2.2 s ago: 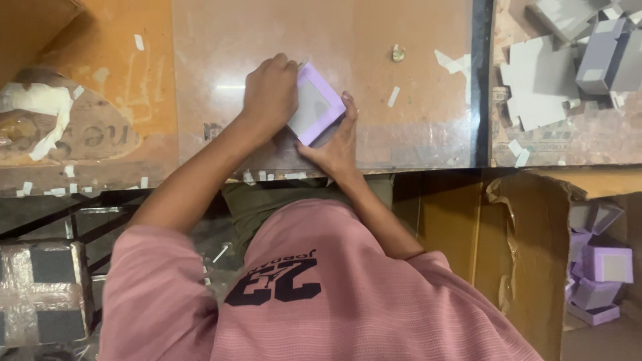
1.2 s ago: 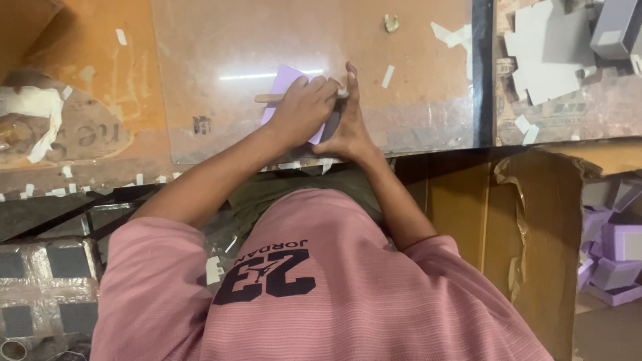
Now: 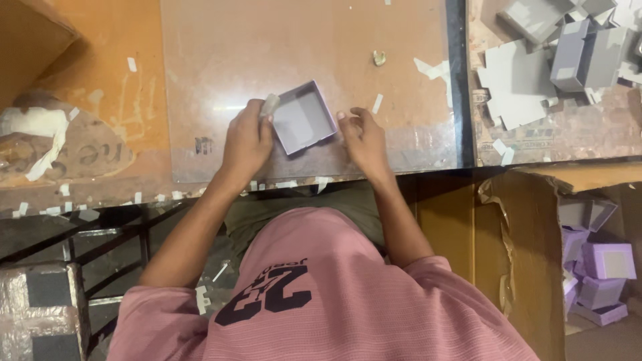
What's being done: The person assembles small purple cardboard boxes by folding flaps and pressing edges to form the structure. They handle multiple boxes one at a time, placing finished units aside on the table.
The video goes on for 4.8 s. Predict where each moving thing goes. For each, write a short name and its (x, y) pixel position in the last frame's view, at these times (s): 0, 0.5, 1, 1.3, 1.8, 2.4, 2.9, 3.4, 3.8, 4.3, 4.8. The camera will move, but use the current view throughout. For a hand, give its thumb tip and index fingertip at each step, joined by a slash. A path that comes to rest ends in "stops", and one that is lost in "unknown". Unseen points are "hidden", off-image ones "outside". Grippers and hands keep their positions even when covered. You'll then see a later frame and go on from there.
small purple cardboard box: (302, 118) (305, 119) (305, 124) (307, 113) (303, 119) (304, 119) (303, 121) (303, 122) (303, 74) (297, 76) (344, 91)
flat wooden creasing stick with taped tip: (263, 119) (261, 110) (265, 109) (279, 122) (245, 100) (254, 98) (258, 99) (263, 106) (271, 138) (247, 58) (289, 92)
left hand: (268, 114)/(263, 104) (276, 108)/(269, 106) (272, 109)/(268, 106) (285, 123)/(285, 112) (274, 91)/(270, 99) (267, 103)/(269, 102) (273, 102)/(273, 98) (267, 112)/(262, 107) (300, 129)/(281, 138) (263, 51)/(256, 53) (296, 90)/(301, 88)
right hand: (342, 115)/(351, 111) (335, 126)/(336, 128) (331, 128)/(335, 134) (333, 127)/(335, 132) (333, 128)/(335, 133) (332, 127)/(334, 131) (330, 129)/(334, 133) (332, 123)/(334, 125) (320, 108)/(332, 84) (317, 90)/(323, 78) (355, 115)/(358, 91)

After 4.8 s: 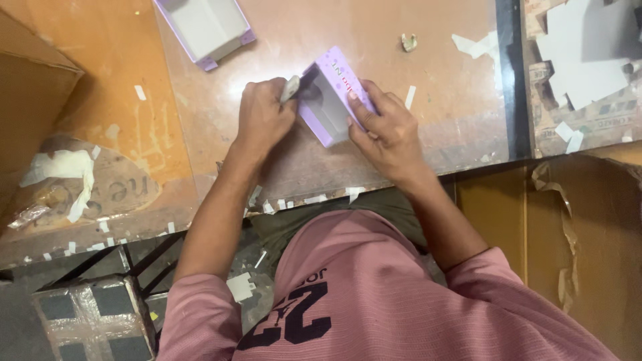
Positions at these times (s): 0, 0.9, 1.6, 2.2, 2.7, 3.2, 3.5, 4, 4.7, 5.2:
small purple cardboard box: (334, 96) (344, 84) (340, 89) (363, 104) (351, 104) (356, 121) (369, 99) (357, 121) (344, 90) (363, 81)
flat wooden creasing stick with taped tip: (280, 100) (304, 124) hidden hidden hidden (321, 145) (325, 144) (311, 153) (291, 166) (317, 102)
left hand: (287, 97)/(292, 93) (302, 130)/(305, 107) (341, 143)/(340, 139) (332, 128)/(331, 125) (337, 149)/(335, 143) (325, 150)/(318, 146) (324, 157)/(323, 139) (349, 164)/(348, 158) (295, 165)/(296, 154) (333, 100)/(326, 104)
right hand: (350, 121)/(349, 95) (348, 100)/(359, 94) (344, 96)/(348, 73) (375, 124)/(390, 115) (361, 130)/(376, 124) (390, 122)/(393, 111) (383, 127)/(396, 103) (371, 133)/(374, 115) (329, 133)/(339, 109) (338, 107)/(340, 105)

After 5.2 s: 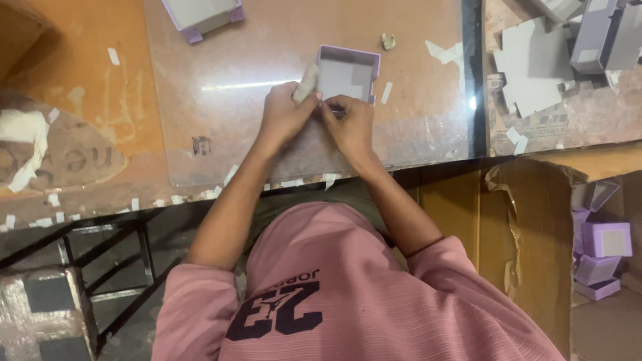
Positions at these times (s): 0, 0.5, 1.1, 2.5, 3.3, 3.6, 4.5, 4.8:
small purple cardboard box: (347, 78) (339, 79) (344, 72) (320, 114) (338, 116) (339, 108) (311, 111) (311, 110)
flat wooden creasing stick with taped tip: (300, 94) (299, 96) (295, 79) (296, 124) (308, 119) (323, 134) (307, 131) (302, 130)
left hand: (316, 94)/(309, 97) (312, 97)/(301, 101) (313, 79)/(300, 84) (296, 136)/(317, 108) (303, 128)/(323, 108) (325, 133)/(355, 108) (327, 114)/(327, 103) (330, 140)/(335, 129)
right hand: (321, 102)/(322, 100) (324, 101)/(327, 98) (311, 107)/(322, 92) (329, 155)/(326, 135) (336, 144)/(334, 125) (338, 141)/(334, 124) (314, 151)/(368, 93) (314, 153)/(372, 89)

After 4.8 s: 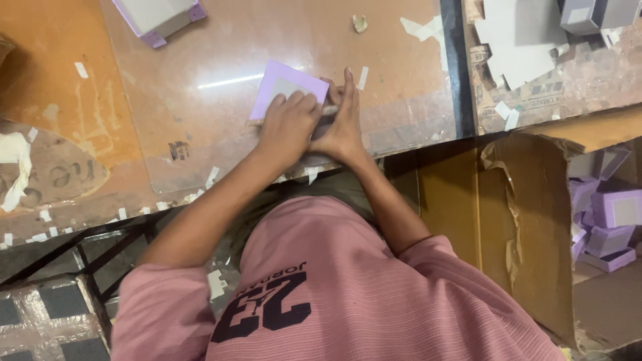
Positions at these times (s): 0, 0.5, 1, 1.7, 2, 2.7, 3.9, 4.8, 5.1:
small purple cardboard box: (291, 98) (291, 105) (268, 111) (269, 103) (261, 99) (253, 107) outside hidden hidden
small purple cardboard box: (159, 14) (159, 14) (159, 14) (159, 14) (159, 14) (159, 14) (159, 14) (159, 14) outside
flat wooden creasing stick with taped tip: (283, 119) (254, 65) (236, 131) (232, 123) (234, 148) (246, 125) (226, 277) (214, 307) (204, 239)
left hand: (312, 128)/(316, 116) (269, 83)/(282, 76) (242, 132)/(257, 122) (243, 129)/(257, 115) (240, 157)/(250, 138) (267, 137)/(277, 125) (229, 290)/(242, 268) (238, 301)/(240, 294) (214, 238)/(223, 228)
right hand: (299, 142)/(352, 72) (304, 146)/(338, 77) (303, 148)/(319, 82) (295, 131)/(277, 59) (272, 137)/(286, 67) (274, 142)/(307, 65) outside (325, 103)/(334, 80) (137, 70)/(107, 26)

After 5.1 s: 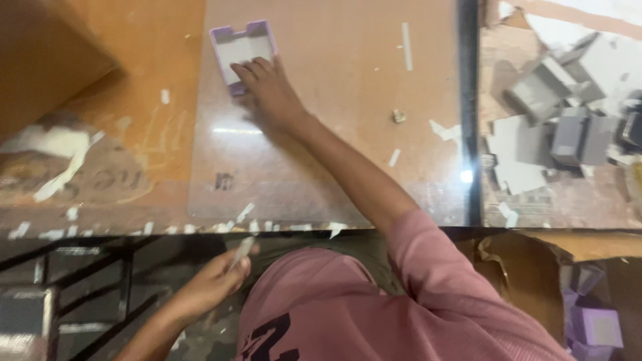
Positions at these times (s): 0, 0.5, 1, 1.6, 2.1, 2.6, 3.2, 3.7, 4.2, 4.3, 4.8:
small purple cardboard box: (246, 56) (306, 140) (343, 124) (337, 133) (337, 131) (326, 124) (323, 124) (343, 116) (333, 126) stops
flat wooden creasing stick with taped tip: (236, 263) (235, 171) (308, 146) (315, 181) (323, 177) (324, 171) (325, 163) (283, 158) (291, 152) stops
left hand: (247, 264)/(254, 257) (236, 175)/(241, 148) (303, 150)/(322, 130) (311, 187)/(327, 161) (319, 186)/(333, 161) (321, 174)/(320, 173) (328, 165)/(332, 144) (290, 156)/(286, 146) (304, 143)/(306, 143) (306, 148)/(305, 145) (312, 147)/(309, 147)
right hand: (243, 106)/(237, 72) (323, 133)/(338, 104) (346, 142)/(339, 93) (345, 140)/(352, 118) (353, 155)/(355, 127) (317, 123)/(300, 93) (341, 142)/(350, 122) (316, 152)/(326, 137) (319, 157)/(321, 155) stops

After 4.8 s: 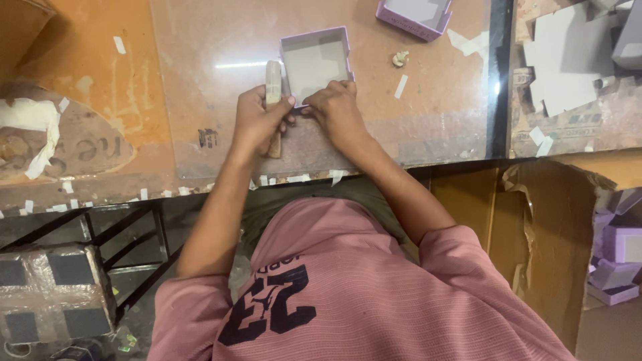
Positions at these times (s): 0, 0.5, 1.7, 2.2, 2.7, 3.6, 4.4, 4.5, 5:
small purple cardboard box: (317, 67) (314, 67) (338, 93) (331, 85) (328, 84) (335, 95) (322, 97) (321, 109) (312, 96)
flat wooden creasing stick with taped tip: (273, 108) (284, 98) (284, 74) (289, 78) (291, 90) (319, 128) (280, 97) (271, 92) (297, 138)
left hand: (294, 98)/(290, 98) (294, 95)/(282, 95) (308, 79)/(323, 48) (312, 88)/(333, 55) (318, 97)/(333, 57) (337, 119)/(362, 89) (304, 97)/(321, 72) (295, 88)/(311, 57) (314, 137)/(331, 112)
right hand: (308, 111)/(306, 108) (306, 110)/(310, 97) (351, 119)/(337, 106) (347, 116)/(335, 105) (342, 118)/(331, 110) (348, 128)/(337, 111) (337, 131)/(329, 113) (336, 134)/(329, 116) (332, 145)/(330, 117)

